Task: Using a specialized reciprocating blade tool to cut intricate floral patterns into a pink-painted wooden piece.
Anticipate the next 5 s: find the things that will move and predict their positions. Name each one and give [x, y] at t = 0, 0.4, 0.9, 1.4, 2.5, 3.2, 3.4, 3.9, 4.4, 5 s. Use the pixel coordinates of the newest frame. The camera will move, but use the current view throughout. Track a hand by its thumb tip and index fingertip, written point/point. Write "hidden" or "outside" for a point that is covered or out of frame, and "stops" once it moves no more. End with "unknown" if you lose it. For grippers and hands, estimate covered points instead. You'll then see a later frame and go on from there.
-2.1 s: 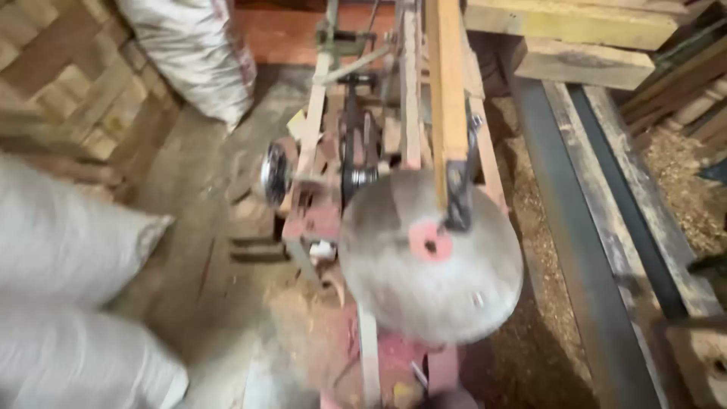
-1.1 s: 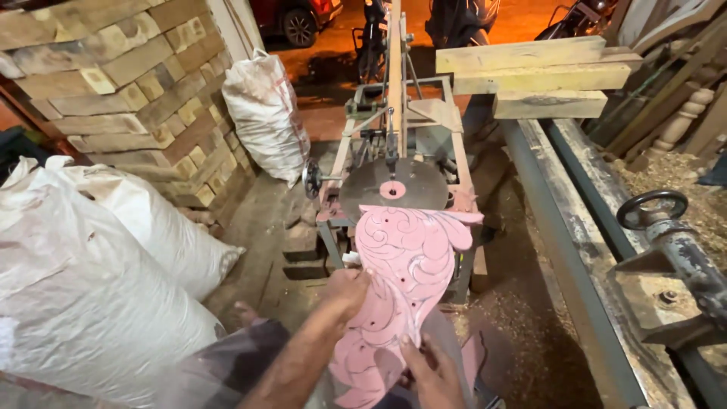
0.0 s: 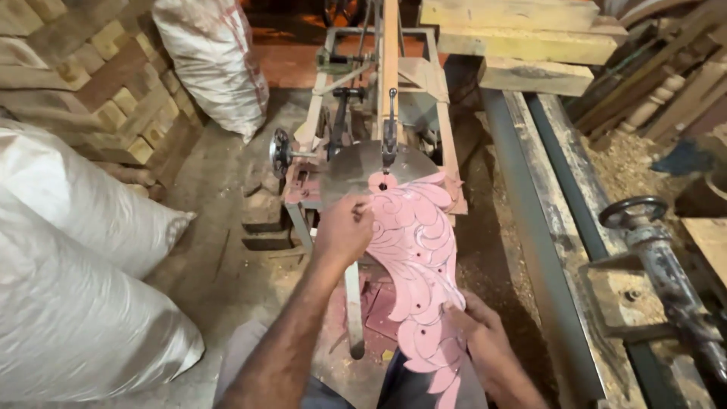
pink floral wooden piece: [418, 267] [372, 281] [340, 223] [282, 173] [282, 173] [282, 173] [346, 207] [367, 213] [366, 233] [363, 225]
wooden saw arm with metal blade clamp: [390, 51] [390, 51] [390, 51] [374, 22] [377, 28] [383, 17] stops
left hand: [367, 210]/[366, 201] [355, 236]/[348, 233] [312, 209]/[314, 221] [376, 173]/[370, 160] [376, 179]/[379, 157] [383, 176]/[385, 175] [383, 177]/[385, 177] [378, 179]/[387, 183] [377, 176]/[380, 177] [378, 185]/[380, 180]
right hand: [448, 311]/[440, 293] [464, 355]/[451, 327] [432, 220]/[433, 207] [383, 79]/[387, 78] [380, 109]/[400, 105] [376, 262]/[371, 276] [384, 235]/[381, 238] [400, 243]/[407, 247] [424, 247]/[428, 249] [415, 220]/[412, 216]

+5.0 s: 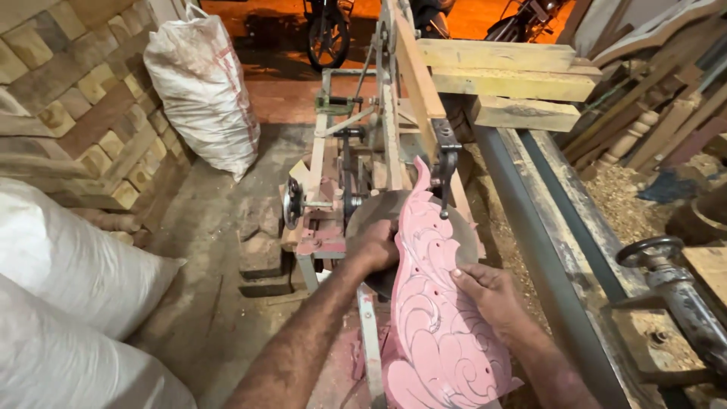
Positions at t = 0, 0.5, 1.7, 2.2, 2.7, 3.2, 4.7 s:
pink floral wooden piece: [434, 307] [431, 303] [429, 331] [418, 325] stops
wooden saw arm with metal blade clamp: [417, 77] [417, 77] [417, 77] [412, 72] [405, 88] [406, 86] [400, 101]
left hand: [413, 241]/[412, 234] [409, 239]/[402, 234] [418, 242]/[416, 224] [421, 233]/[423, 225] [411, 234]/[415, 214] [415, 230]/[415, 224] [407, 237]/[408, 217]
right hand: [455, 277]/[449, 272] [452, 277]/[442, 276] [439, 287]/[460, 291] [410, 116]/[429, 126] [403, 173]/[426, 163] [404, 171]/[428, 160] [413, 135]/[425, 149]

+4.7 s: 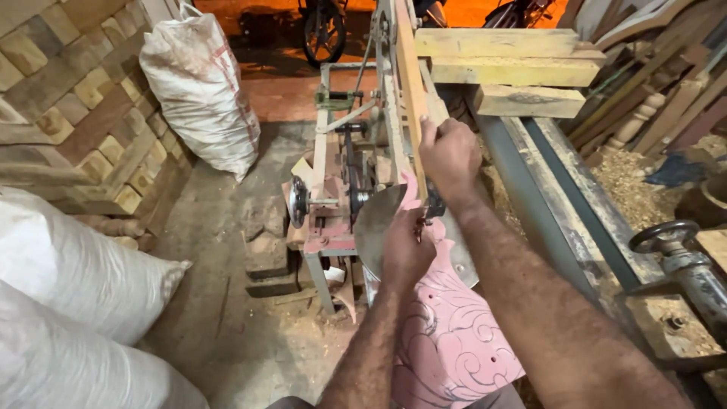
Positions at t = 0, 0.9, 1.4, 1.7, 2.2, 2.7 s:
left hand: [422, 227]/[422, 206] [426, 225]/[426, 215] [430, 225]/[429, 220] [427, 230]/[426, 222] [425, 228]/[427, 215] [426, 226]/[422, 219]
right hand: [426, 120]/[439, 135] [443, 174]/[459, 170] [424, 161]/[440, 165] [435, 246]/[438, 241] [438, 107]/[446, 114] [436, 197]/[439, 218]

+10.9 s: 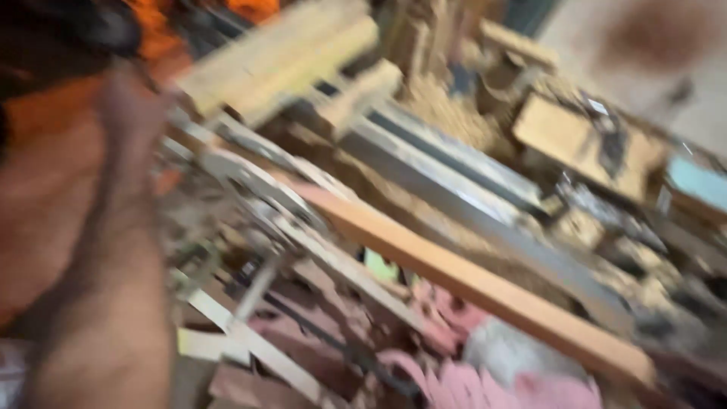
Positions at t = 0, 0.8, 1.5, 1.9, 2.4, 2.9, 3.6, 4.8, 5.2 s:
wooden saw arm with metal blade clamp: [437, 267] [419, 286] [479, 328] [532, 351] [532, 351] [503, 334] [509, 336] outside outside
left hand: [173, 100]/[150, 88] outside outside outside outside outside outside outside outside
right hand: [668, 371]/[663, 340] outside/[547, 392] [576, 392]/[557, 379] outside outside [574, 379]/[575, 388] outside outside/[581, 398] outside

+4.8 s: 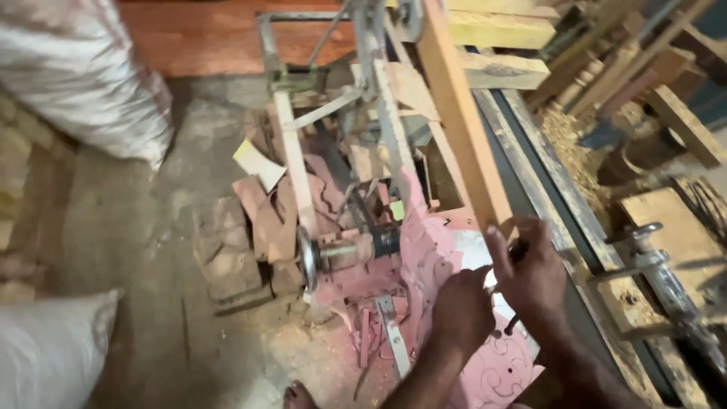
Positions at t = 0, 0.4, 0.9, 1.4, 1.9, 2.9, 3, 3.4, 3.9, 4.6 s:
pink floral wooden piece: [466, 312] [466, 337] [437, 303] [514, 337] [505, 313] [490, 301] [490, 301] [506, 333] [532, 384] [520, 371]
wooden saw arm with metal blade clamp: [460, 114] [695, 259] [695, 259] [695, 259] [695, 259] [695, 259] [695, 259] [695, 259] [695, 259] [509, 130]
left hand: [489, 299]/[489, 275] [486, 296]/[484, 281] [427, 338]/[416, 324] [476, 392]/[470, 377] [482, 291]/[474, 277] [474, 285]/[466, 273] [473, 284]/[465, 272] [438, 295]/[436, 281] [508, 297]/[505, 287] [490, 297]/[495, 271]
right hand: [491, 236]/[516, 227] [592, 323]/[587, 313] [533, 383]/[499, 372] [585, 390]/[557, 361] [583, 365]/[563, 337] [573, 365]/[542, 339] [571, 364]/[540, 338] unknown

